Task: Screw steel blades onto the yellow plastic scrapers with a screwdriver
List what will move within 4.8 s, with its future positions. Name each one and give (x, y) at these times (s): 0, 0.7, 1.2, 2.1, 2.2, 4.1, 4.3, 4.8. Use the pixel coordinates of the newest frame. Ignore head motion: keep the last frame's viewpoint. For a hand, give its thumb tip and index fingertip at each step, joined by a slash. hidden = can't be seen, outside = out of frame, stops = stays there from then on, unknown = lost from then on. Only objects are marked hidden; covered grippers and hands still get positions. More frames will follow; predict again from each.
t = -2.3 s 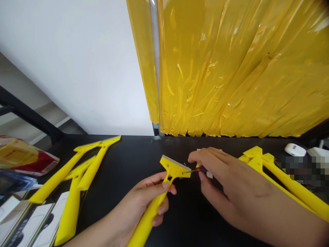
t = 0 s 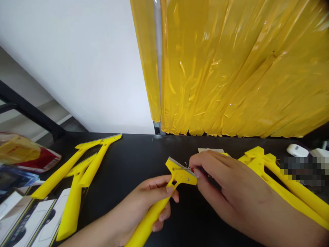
red-handled screwdriver: (194, 171) (195, 174) (196, 170) (197, 172) (202, 173) (238, 160) (236, 161) (210, 182)
yellow plastic scraper: (158, 207) (159, 212) (159, 213) (160, 212) (160, 212) (155, 182) stops
steel scraper blade: (182, 167) (181, 167) (181, 167) (185, 172) (185, 172) (221, 146) (215, 151) (210, 156)
yellow blade clamp plate: (181, 172) (184, 178) (184, 178) (184, 179) (184, 179) (219, 153) (215, 160) (208, 160)
left hand: (176, 188)/(178, 196) (179, 193)/(181, 200) (179, 193)/(180, 198) (178, 195)/(180, 197) (179, 195)/(180, 199) (161, 185)/(169, 169) (162, 186)/(169, 170) (162, 186)/(170, 173)
right hand: (201, 173)/(193, 178) (196, 173)/(190, 161) (195, 171)/(191, 164) (197, 169)/(192, 163) (198, 170)/(191, 162) (228, 160)/(234, 165) (227, 157)/(225, 157) (220, 183)/(213, 179)

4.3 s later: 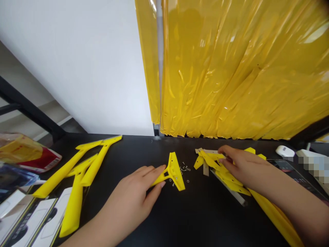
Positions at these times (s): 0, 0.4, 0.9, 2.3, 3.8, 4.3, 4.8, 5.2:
red-handled screwdriver: (229, 160) (205, 176) (202, 177) (204, 175) hidden hidden (230, 180) (214, 180)
yellow plastic scraper: (155, 181) (156, 181) (155, 181) (155, 179) (238, 195) (244, 197) stops
yellow plastic scraper: (98, 161) (98, 161) (98, 161) (98, 161) (98, 161) (105, 151) (153, 202) (157, 199)
yellow blade clamp plate: (211, 160) (204, 157) (204, 157) (204, 157) hidden hidden hidden hidden
left hand: (162, 183)/(168, 169) (162, 184)/(169, 172) (160, 182)/(168, 170) (160, 181)/(167, 169) (127, 155)/(120, 143) (109, 156)/(106, 150) (172, 183)/(170, 174) (176, 189)/(173, 175)
right hand: (221, 157)/(219, 157) (214, 177)/(207, 173) (211, 182)/(205, 176) (207, 182)/(201, 176) (237, 205)/(245, 205) unknown

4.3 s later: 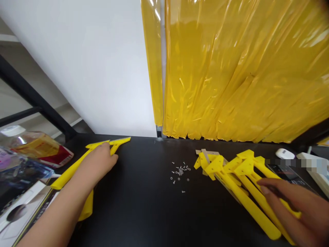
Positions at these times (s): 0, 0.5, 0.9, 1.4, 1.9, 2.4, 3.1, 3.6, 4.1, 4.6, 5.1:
red-handled screwdriver: hidden (223, 174) (210, 176) (204, 168) (196, 162) (199, 163) (199, 164) (195, 173) (200, 171) (191, 165) (191, 165)
yellow plastic scraper: (113, 150) (156, 193) (159, 191) (158, 194) (158, 189) (159, 190) (159, 190) (157, 199) (156, 203) stops
steel scraper blade: hidden (180, 155) (182, 160) (181, 161) (178, 159) (180, 160) (180, 160) (177, 166) (177, 167) (181, 171) (182, 174)
yellow blade clamp plate: hidden (178, 160) (180, 165) (179, 166) (177, 164) (179, 165) (179, 165) (176, 171) (176, 173) (179, 176) (180, 179)
left hand: (116, 155)/(113, 150) (172, 179)/(171, 172) (176, 185)/(174, 173) (176, 186)/(175, 174) (175, 183)/(177, 179) (175, 183)/(178, 178) (175, 180)/(174, 186) (173, 172)/(175, 188) (173, 173)/(173, 192) (176, 176)/(176, 195) (177, 178)/(176, 198)

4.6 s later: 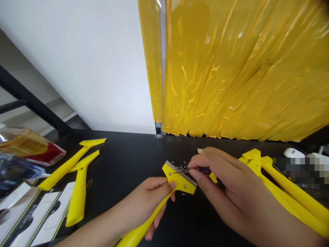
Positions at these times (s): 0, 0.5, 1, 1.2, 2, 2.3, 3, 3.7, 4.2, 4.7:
red-handled screwdriver: (194, 169) (194, 169) (186, 174) (195, 177) (198, 177) (198, 182) (194, 179) (212, 157) (201, 180) hidden
yellow plastic scraper: (153, 215) (154, 215) (155, 219) (155, 218) (153, 222) (152, 222) (152, 219) (157, 214) (155, 196) (148, 189)
steel scraper blade: (181, 173) (183, 175) (177, 171) (177, 170) (177, 172) (177, 173) (184, 179) (201, 195) (186, 186) (174, 178)
yellow blade clamp plate: (179, 178) (180, 182) (181, 185) (181, 184) (179, 185) (180, 185) (182, 185) (182, 184) (174, 186) (179, 204)
left hand: (176, 178)/(175, 199) (177, 181)/(176, 201) (180, 186)/(176, 206) (180, 185)/(177, 205) (180, 187)/(176, 208) (180, 187)/(176, 208) (180, 186)/(175, 205) (179, 186)/(177, 208) (172, 194)/(169, 210) (167, 198)/(180, 181)
right hand: (197, 172)/(193, 176) (195, 170)/(189, 171) (191, 178)/(184, 175) (192, 179)/(187, 176) (190, 180)/(189, 171) (195, 181)/(190, 171) (200, 183)/(195, 187) (204, 162)/(200, 164) (189, 188)/(185, 188) (193, 197)/(184, 194)

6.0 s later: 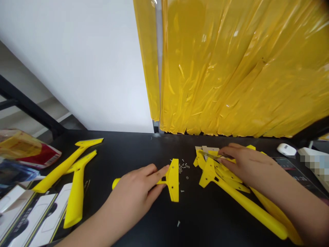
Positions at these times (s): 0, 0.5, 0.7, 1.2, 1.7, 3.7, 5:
yellow plastic scraper: (152, 182) (156, 189) (154, 187) (146, 202) (152, 205) hidden hidden
yellow plastic scraper: (77, 187) (77, 187) (77, 187) (77, 187) (77, 187) (121, 216) (135, 207)
steel scraper blade: (217, 156) (208, 155) stops
yellow blade clamp plate: (174, 180) (181, 179) (198, 167) hidden hidden hidden hidden
left hand: (161, 183)/(170, 169) (168, 191)/(178, 176) (165, 188)/(176, 172) (166, 177)/(170, 171) (166, 179)/(168, 183) (136, 175)/(138, 154) (149, 171)/(154, 174)
right hand: (221, 156)/(222, 158) (182, 186)/(190, 196) (201, 171)/(206, 181) (202, 206)/(197, 200) (191, 196)/(188, 199) unknown

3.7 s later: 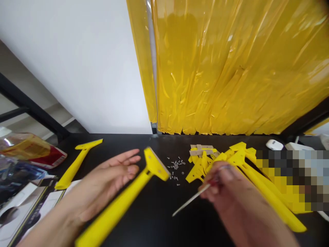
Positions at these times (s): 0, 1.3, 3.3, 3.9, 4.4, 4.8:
red-handled screwdriver: hidden (204, 179) hidden (195, 185) (205, 170) (168, 146)
yellow plastic scraper: (123, 200) (135, 195) (116, 195) (148, 194) (154, 166) (131, 184)
left hand: (135, 168)/(137, 152) (147, 166)/(152, 169) (142, 162)/(146, 159) (164, 171)/(163, 181) (159, 167)/(159, 157) (155, 164)/(152, 164)

